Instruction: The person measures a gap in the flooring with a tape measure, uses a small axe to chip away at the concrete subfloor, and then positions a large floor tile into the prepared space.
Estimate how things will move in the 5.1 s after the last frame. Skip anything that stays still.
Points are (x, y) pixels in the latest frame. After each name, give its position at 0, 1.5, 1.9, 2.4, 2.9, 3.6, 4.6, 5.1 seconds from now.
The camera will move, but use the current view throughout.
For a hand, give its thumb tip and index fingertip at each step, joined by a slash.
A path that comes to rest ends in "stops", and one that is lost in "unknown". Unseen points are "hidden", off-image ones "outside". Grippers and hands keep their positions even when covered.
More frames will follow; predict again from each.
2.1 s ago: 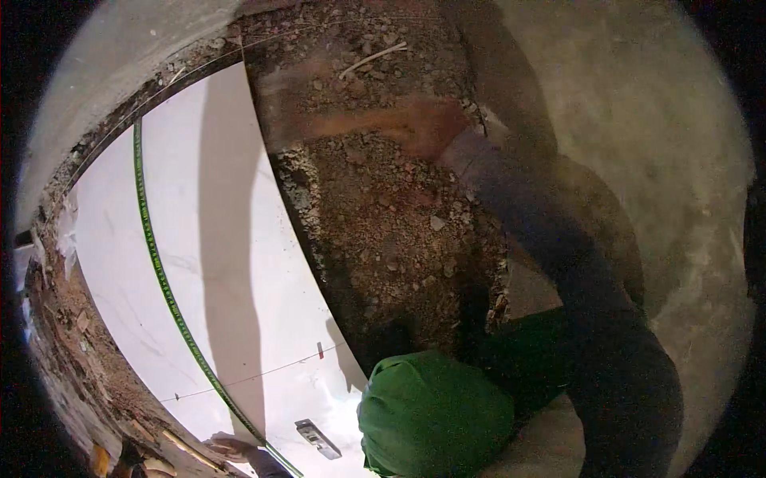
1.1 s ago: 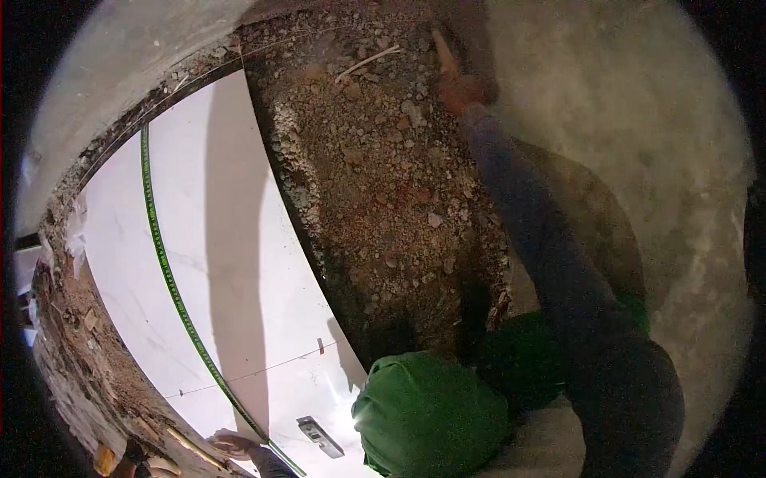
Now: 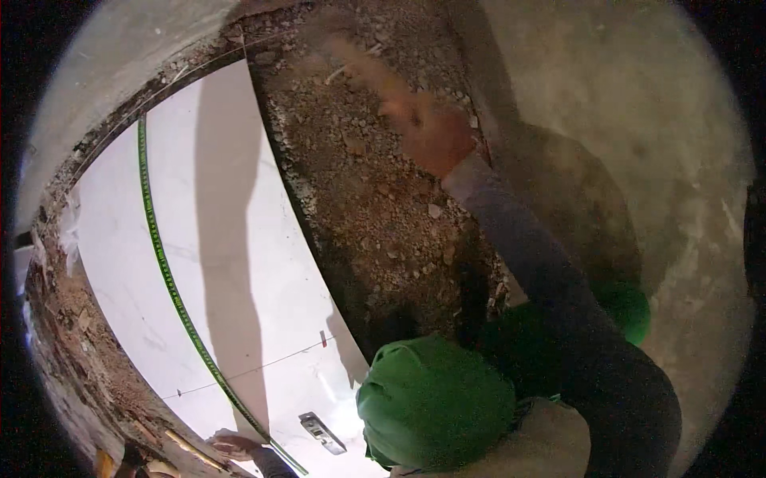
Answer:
small axe with wooden handle: (365, 66) (493, 95) (487, 94) (472, 68) (382, 65) (386, 132) (366, 192) (361, 199)
green measuring tape strip: (175, 299) (175, 299) (175, 299) (175, 299) (175, 299) (175, 299) (188, 335) (232, 205)
right hand: (395, 125)/(405, 116) (448, 127)/(457, 122) (434, 125)/(444, 118) (440, 94)/(455, 94) (398, 93)/(417, 90) (395, 168)/(408, 162) (404, 207)/(415, 177) (400, 209)/(414, 189)

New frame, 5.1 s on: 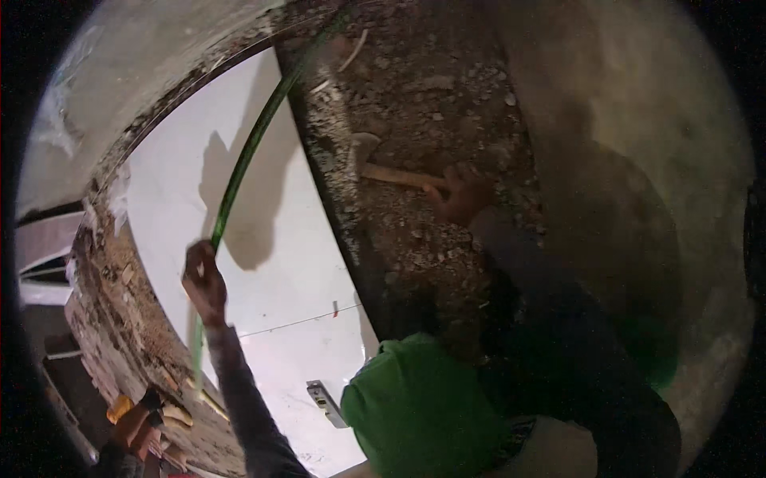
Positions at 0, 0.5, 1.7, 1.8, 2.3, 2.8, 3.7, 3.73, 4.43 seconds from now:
green measuring tape strip: (239, 173) (293, 78) (270, 72) (274, 62) (274, 67) (270, 74) (340, 36) (347, 34) (281, 60)
left hand: (208, 242)/(212, 239) (254, 91)/(255, 88) (234, 120)/(224, 102) (232, 117)/(223, 98) (230, 115)/(222, 99) (231, 115)/(222, 97) (229, 113)/(222, 100) (226, 115)/(221, 102) (232, 111)/(226, 93)
right hand: (435, 188)/(455, 169) (429, 192)/(449, 179) (456, 23)/(439, 21) (457, 19)/(442, 17) (452, 22)/(445, 24) (449, 23)/(446, 26) (435, 25)/(428, 35) (433, 25)/(425, 36) (471, 25)/(453, 19)

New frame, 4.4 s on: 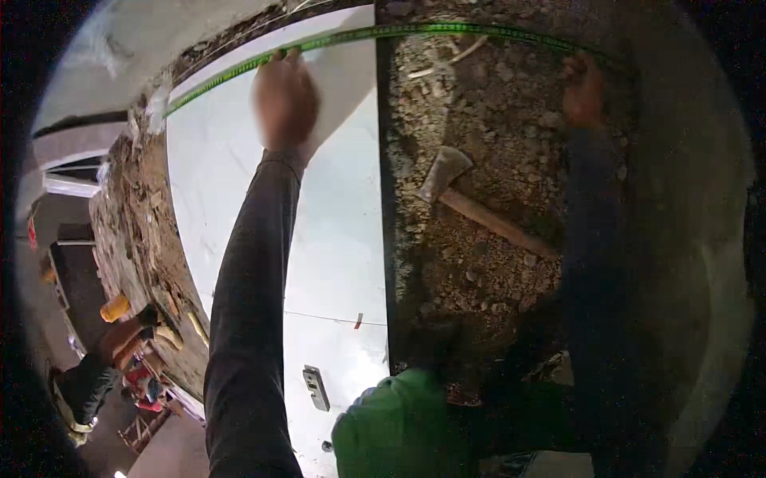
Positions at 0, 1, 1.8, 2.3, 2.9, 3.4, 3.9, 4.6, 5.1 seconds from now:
green measuring tape strip: (377, 32) (359, 41) (364, 42) (364, 42) (364, 48) (376, 47) (411, 35) (396, 43) (332, 127)
left hand: (303, 74)/(301, 52) (303, 78)/(295, 55) (305, 81)/(295, 58) (305, 79)/(295, 57) (304, 81)/(295, 56) (308, 78)/(302, 53) (305, 76)/(298, 56) (293, 84)/(289, 66) (261, 177)/(263, 163)
right hand: (598, 70)/(581, 53) (591, 69)/(580, 58) (579, 74)/(575, 63) (595, 82)/(588, 67) (589, 88)/(584, 77) (596, 88)/(589, 83) (578, 63)/(570, 64) (550, 51)/(542, 60) (511, 75)/(516, 96)

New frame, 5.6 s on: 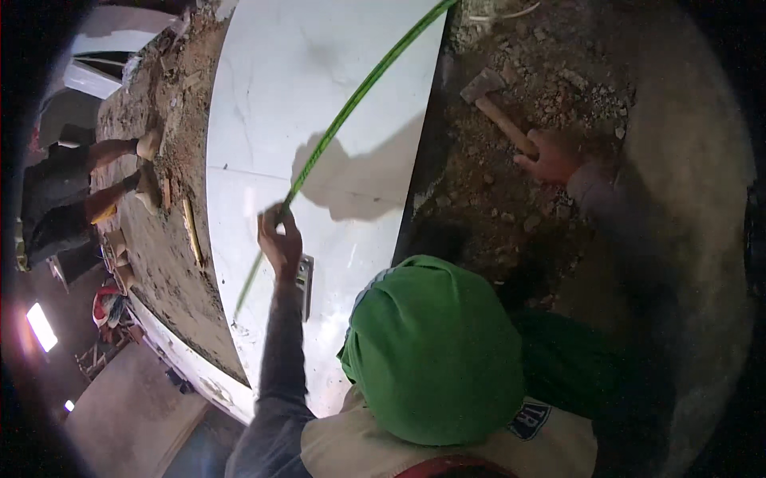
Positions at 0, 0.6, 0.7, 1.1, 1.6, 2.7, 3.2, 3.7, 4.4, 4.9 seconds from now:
green measuring tape strip: (321, 146) (275, 146) (279, 133) (270, 91) (146, 76) (150, 365) hidden (240, 465) (350, 414) (277, 458)
left hand: (284, 211)/(283, 206) (286, 225)/(272, 219) (290, 208)/(274, 204) (272, 171)/(265, 172) (193, 322)/(213, 320) outside unknown
right hand: (522, 158)/(532, 153) (515, 149)/(526, 142) (510, 153)/(521, 145) (505, 147)/(516, 139) (528, 176)/(527, 181) outside/(618, 420) unknown

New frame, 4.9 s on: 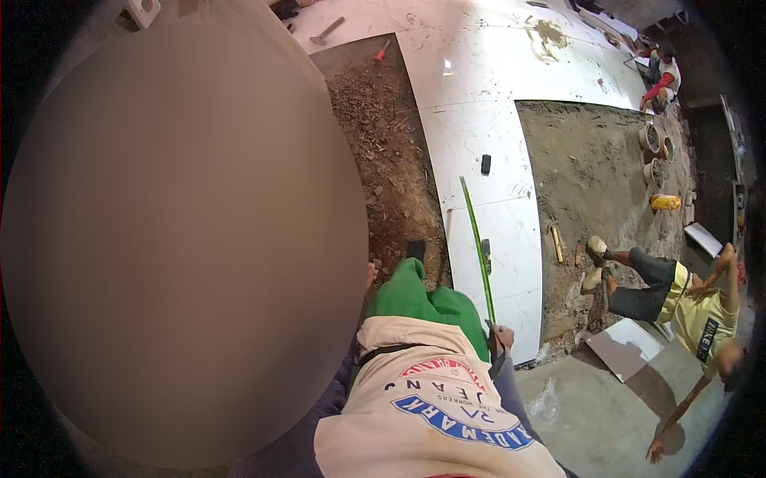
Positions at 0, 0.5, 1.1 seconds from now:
green measuring tape strip: (481, 255) (521, 140) (492, 196)
left hand: (383, 256)/(386, 258) (338, 276)/(342, 277) (338, 251)/(339, 253)
right hand: (500, 321)/(501, 330) (526, 237)/(522, 243) (484, 268)/(486, 276)

